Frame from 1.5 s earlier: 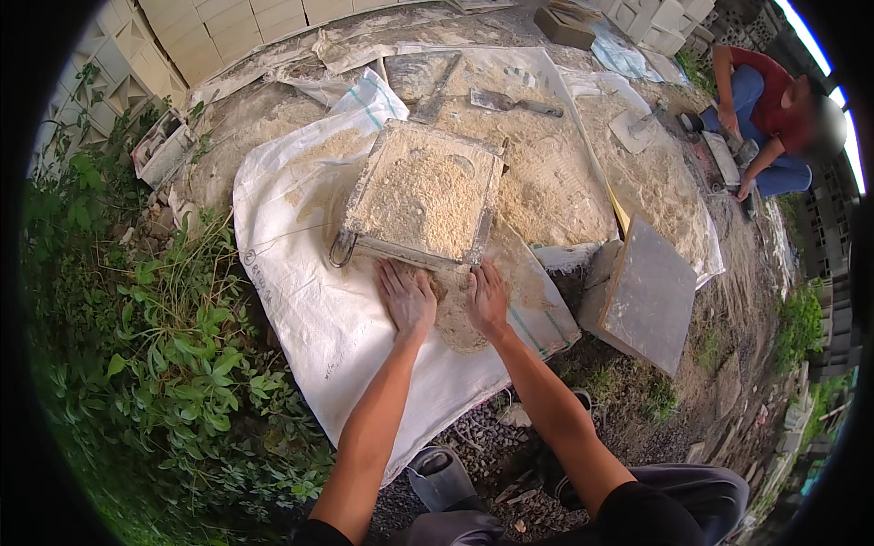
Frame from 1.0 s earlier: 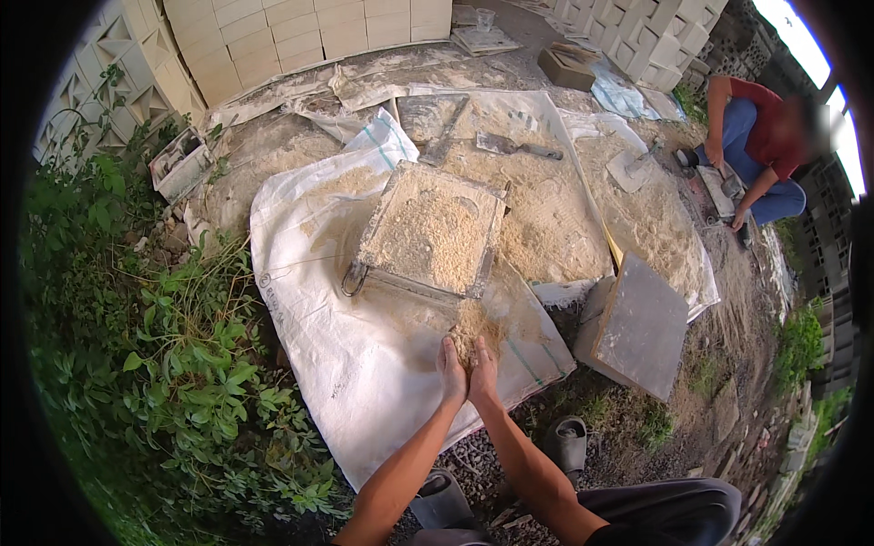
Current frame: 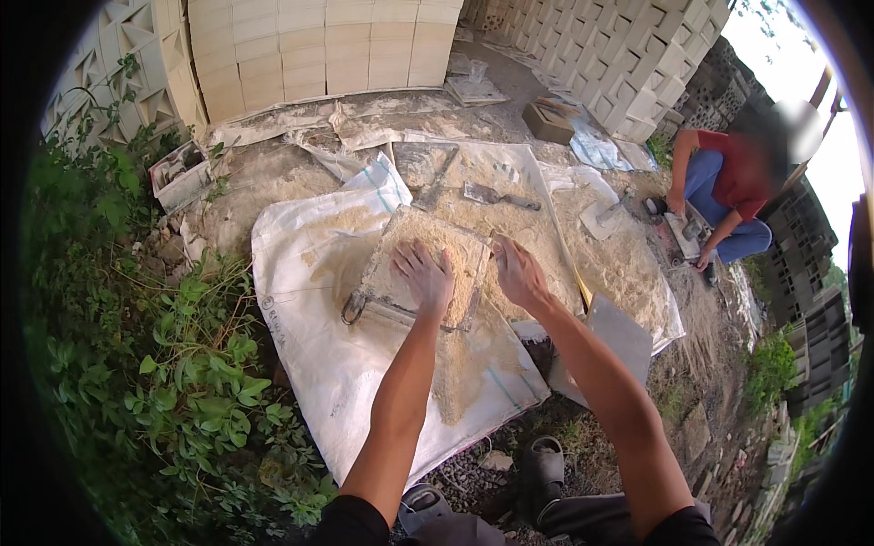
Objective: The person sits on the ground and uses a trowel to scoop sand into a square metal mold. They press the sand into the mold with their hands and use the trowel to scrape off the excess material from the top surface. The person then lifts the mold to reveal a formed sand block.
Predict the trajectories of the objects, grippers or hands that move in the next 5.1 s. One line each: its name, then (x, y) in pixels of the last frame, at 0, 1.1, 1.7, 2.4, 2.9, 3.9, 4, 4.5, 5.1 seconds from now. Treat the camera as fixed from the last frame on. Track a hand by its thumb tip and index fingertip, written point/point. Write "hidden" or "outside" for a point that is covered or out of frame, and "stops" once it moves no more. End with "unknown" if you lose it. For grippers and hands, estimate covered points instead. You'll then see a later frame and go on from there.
long-handled flat metal tamper: (437, 182) (437, 182) (440, 191) (413, 109) (455, 220) (472, 238) (472, 266) (464, 247) (465, 250)
left hand: (447, 256)/(412, 243) (446, 259)/(436, 240) (412, 254)/(388, 249) (442, 260)/(427, 255) (430, 280)/(405, 276) (437, 274)/(412, 268) stops
right hand: (499, 251)/(499, 243) (450, 196)/(436, 183) (451, 194)/(448, 184) (420, 109)/(434, 117) (471, 236)/(478, 250) (498, 264)/(513, 288) (496, 279)/(512, 299) (495, 273)/(507, 295) (496, 271)/(510, 293)

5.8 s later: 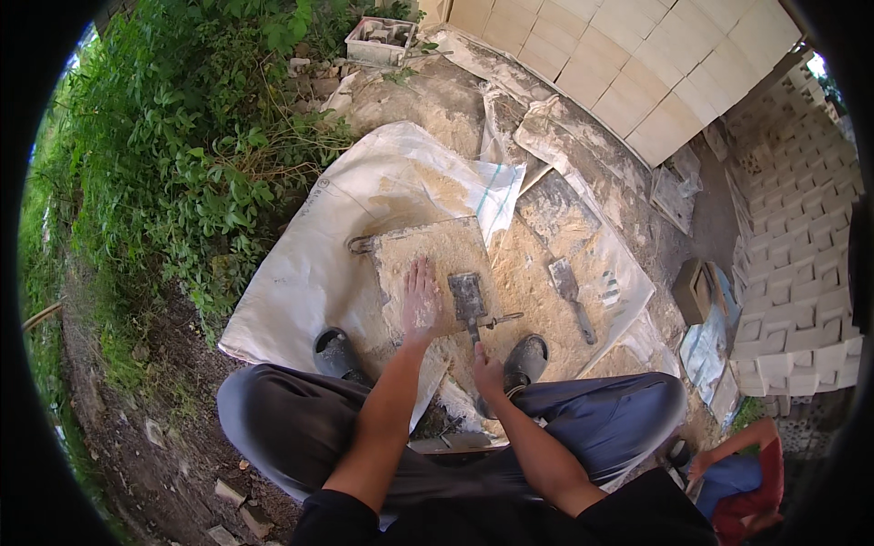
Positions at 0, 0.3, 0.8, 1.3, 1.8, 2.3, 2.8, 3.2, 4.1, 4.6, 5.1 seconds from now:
long-handled flat metal tamper: (470, 311) (479, 281) (472, 274) (457, 286) (438, 283) (415, 293) (440, 272) (459, 268) (447, 261) (409, 267) (404, 300)
left hand: (437, 283)/(431, 259) (422, 289)/(412, 267) (415, 287)/(407, 269) (404, 293)/(393, 275) (384, 298)/(382, 281) (379, 298)/(380, 282) (414, 290)/(397, 271) (423, 293)/(408, 270) (406, 289)/(388, 270) (381, 291)/(373, 276) (344, 305)/(355, 297)
right hand: (478, 342)/(478, 368) (477, 329)/(472, 355) (473, 322)/(469, 349) (463, 326)/(460, 353) (450, 328)/(448, 355) (430, 339)/(434, 361) (453, 315)/(455, 338) (468, 311)/(470, 335) (460, 295)/(458, 323) (427, 305)/(435, 331) (425, 341)/(433, 364)

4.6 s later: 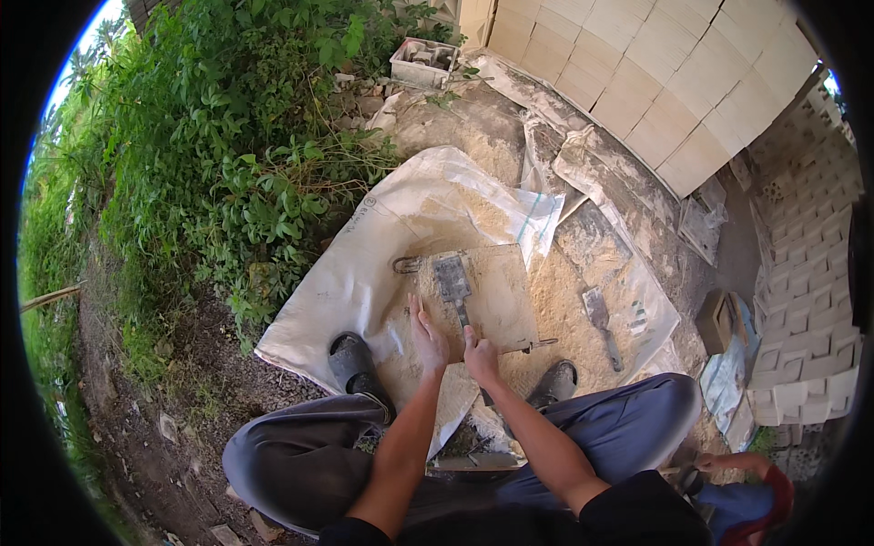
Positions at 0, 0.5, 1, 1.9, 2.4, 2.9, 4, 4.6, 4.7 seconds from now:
long-handled flat metal tamper: (455, 292) (449, 323) (479, 330) (569, 276) (572, 303) stops
short metal trowel: (601, 322) (601, 322) (601, 322) (601, 322) (594, 321) (587, 303) (545, 320) (497, 330) (493, 330)
left hand: (426, 313)/(417, 298) (384, 324)/(394, 317) (433, 319)/(415, 305) (479, 309)/(460, 282) (474, 312)/(457, 284) (457, 396)/(451, 393) (500, 348)/(506, 320) (446, 319)/(431, 297) (445, 318)/(430, 297)
right hand: (468, 330)/(472, 356) (464, 364)/(469, 387) (486, 365)/(485, 385) (572, 297)/(566, 318) (598, 345)/(609, 334) (580, 317)/(590, 316) (536, 338)/(538, 344) (480, 360)/(482, 363) (472, 360)/(476, 364)

